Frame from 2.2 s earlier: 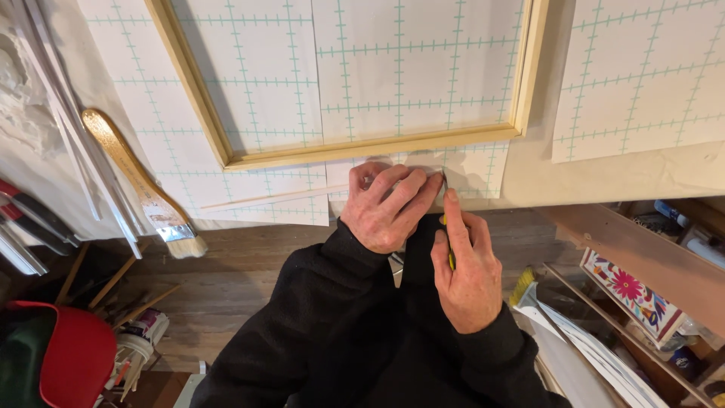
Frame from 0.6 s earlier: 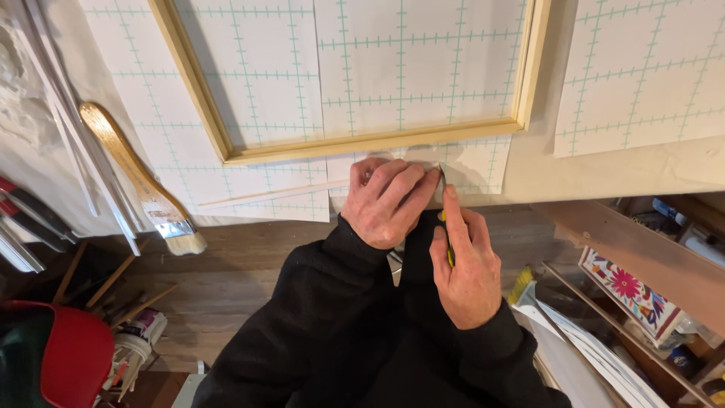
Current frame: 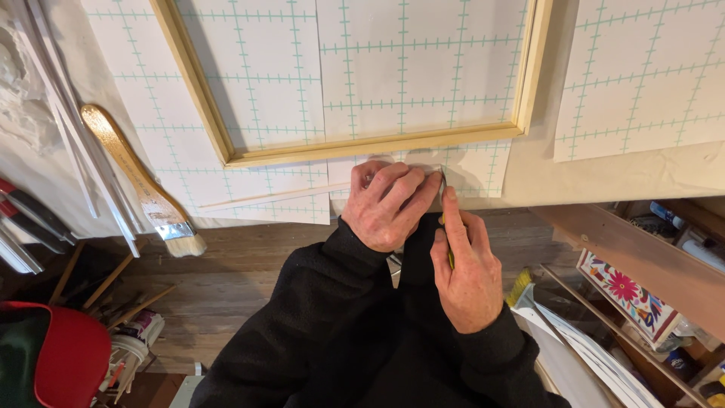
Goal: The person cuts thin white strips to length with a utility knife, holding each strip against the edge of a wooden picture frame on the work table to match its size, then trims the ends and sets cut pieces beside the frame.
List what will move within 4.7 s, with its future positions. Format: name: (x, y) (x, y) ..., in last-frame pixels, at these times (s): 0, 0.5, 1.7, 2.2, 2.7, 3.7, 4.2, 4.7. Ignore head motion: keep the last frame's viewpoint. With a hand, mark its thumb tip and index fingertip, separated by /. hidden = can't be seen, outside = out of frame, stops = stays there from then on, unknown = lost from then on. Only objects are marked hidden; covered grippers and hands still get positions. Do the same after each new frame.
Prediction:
yellow and black utility knife: (446, 224) (446, 227) (445, 227) (499, 256) (542, 254) outside (628, 128) (588, 140)
thin white strip: (322, 188) (322, 188) (322, 195) (320, 195) (336, 238) (480, 187) (432, 158) (415, 155)
left hand: (424, 195)/(435, 171) (424, 193)/(434, 171) (421, 188)/(434, 171) (412, 185)/(419, 163) (450, 252)/(469, 229) (271, 300)/(265, 299) (362, 214)/(352, 190) (358, 191)/(354, 158)
right hand: (439, 233)/(450, 188) (439, 240)/(448, 192) (437, 239)/(447, 193) (477, 257)/(518, 214) (497, 252)/(525, 234) (668, 178)/(692, 171) (576, 135)/(598, 124) (549, 145)/(563, 130)

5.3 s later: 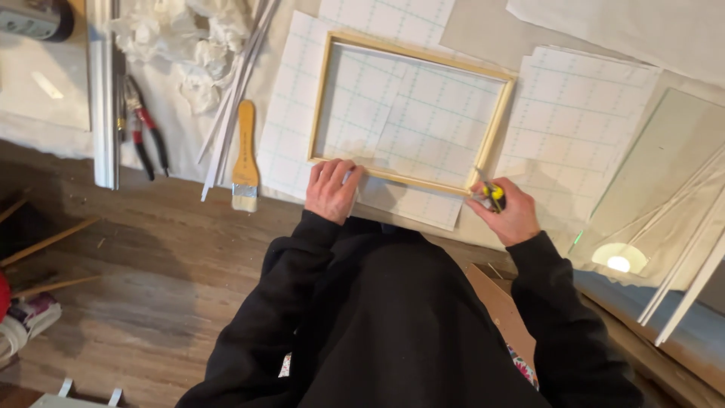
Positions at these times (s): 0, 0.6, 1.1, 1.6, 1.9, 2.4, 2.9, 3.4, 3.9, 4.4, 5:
yellow and black utility knife: (493, 195) (478, 187) (483, 180) (444, 35) (443, 48) (499, 81) (489, 110) (520, 123) (507, 139) (478, 219) (527, 284)
wooden picture frame: (410, 113) (410, 113) (410, 113) (403, 99) (401, 106) (409, 79) (426, 70) (409, 79) stops
thin white strip: hidden hidden hidden hidden hidden hidden hidden hidden (213, 85) (396, 195) (439, 246)
left hand: (353, 180)/(360, 165) (352, 179)/(356, 166) (356, 187)/(358, 169) (435, 183)/(412, 165) (443, 176)/(418, 159) (383, 153)/(350, 124) (373, 115)/(354, 79) (259, 100)/(247, 92) (211, 109)/(210, 112) (379, 203)/(385, 184) (420, 258)/(429, 246)
right hand: (469, 201)/(482, 190) (461, 193)/(470, 185) (462, 190)/(474, 182) (433, 56)/(446, 32) (430, 67)/(444, 46) (478, 96)/(497, 94) (466, 117)/(480, 117) (491, 127)/(499, 115) (478, 141)/(483, 123) (454, 209)/(451, 190) (510, 267)/(505, 251)

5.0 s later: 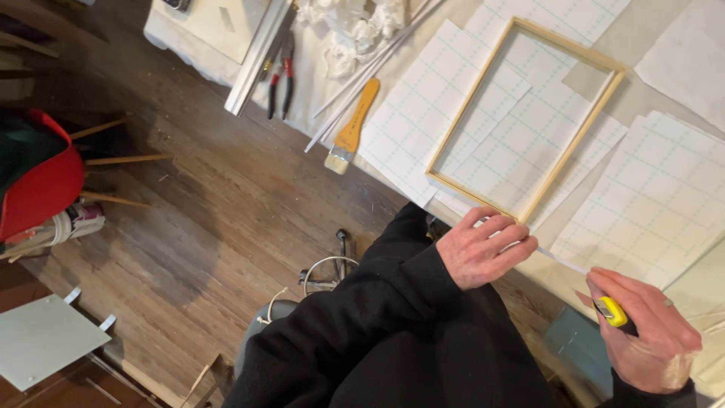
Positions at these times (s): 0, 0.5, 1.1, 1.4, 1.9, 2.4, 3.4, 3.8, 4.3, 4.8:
yellow and black utility knife: (613, 313) (625, 294) (589, 255) (569, 215) (435, 101) (517, 117) (585, 278) (579, 253) (572, 246) (561, 247)
thin white strip: (535, 248) (522, 231) (508, 214) (484, 189) (403, 86) hidden hidden hidden hidden hidden
thin white strip: hidden hidden (373, 81) (375, 103) (369, 82) (423, 139) (503, 227) (498, 208) stops
left hand: (515, 251)/(534, 238) (359, 107)/(351, 84) (352, 94)/(356, 89) (372, 108)/(369, 104) (359, 102)/(356, 100) (417, 139)/(422, 137) (479, 227)/(499, 214) (480, 211)/(496, 196) (476, 210)/(490, 195) (495, 224)/(514, 212)
right hand: (595, 294)/(599, 274) (611, 286)/(614, 262) (583, 253)/(571, 223) (568, 212)/(552, 187) (438, 94)/(429, 95) (491, 112)/(490, 86) (560, 264)/(566, 255) (556, 242)/(564, 238) (551, 237)/(560, 231) (545, 238)/(550, 231)

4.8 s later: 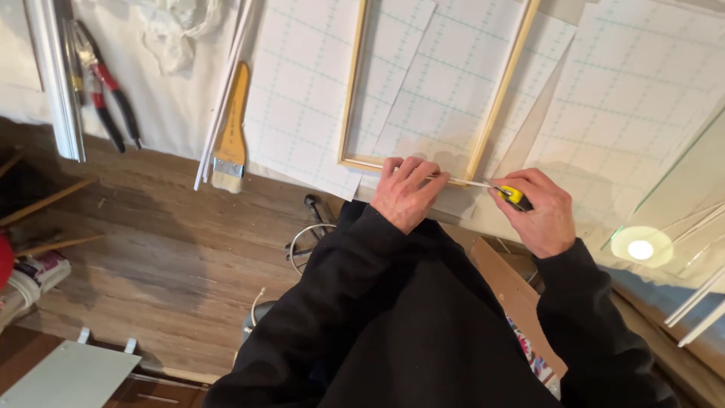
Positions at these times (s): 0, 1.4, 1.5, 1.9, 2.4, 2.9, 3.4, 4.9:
yellow and black utility knife: (513, 197) (487, 238) (487, 242) (479, 238) (471, 231) (467, 229) (467, 229) (496, 246)
thin white strip: (425, 175) (427, 170) (431, 171) (427, 168) (430, 168) (430, 168) (430, 168) (439, 167)
left hand: (433, 193)/(447, 175) (445, 185)/(465, 174) (448, 185)/(465, 176) (445, 185)/(467, 175) (438, 189)/(471, 177) (443, 188)/(470, 178) (444, 188)/(469, 178) (448, 185)/(469, 171)
right hand: (493, 191)/(496, 181) (472, 247)/(496, 209) (474, 251)/(498, 213) (467, 248)/(491, 208) (457, 240)/(480, 200) (453, 239)/(477, 199) (453, 240)/(477, 199) (480, 251)/(515, 220)

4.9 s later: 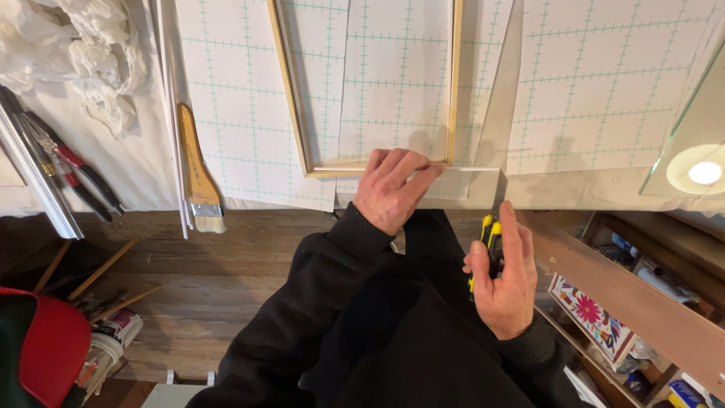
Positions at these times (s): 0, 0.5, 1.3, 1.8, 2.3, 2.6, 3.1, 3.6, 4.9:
yellow and black utility knife: (492, 236) (468, 240) (463, 233) (459, 231) (458, 230) (460, 229) (470, 220) (474, 217) (460, 218)
thin white strip: (408, 168) (411, 187) (413, 182) (411, 183) (411, 184) (413, 184) (420, 176) (422, 176) (408, 176)
left hand: (424, 183)/(440, 164) (431, 203)/(445, 185) (439, 203)/(456, 181) (438, 204)/(455, 180) (435, 206)/(453, 182) (437, 204)/(453, 182) (440, 195)/(467, 182) (439, 193)/(473, 183) (428, 201)/(455, 183)
right hand: (476, 245)/(505, 203) (461, 253)/(477, 217) (457, 243)/(471, 208) (454, 241)/(466, 205) (452, 240)/(463, 205) (453, 239)/(466, 206) (454, 234)/(470, 198) (457, 232)/(472, 196) (443, 232)/(457, 199)

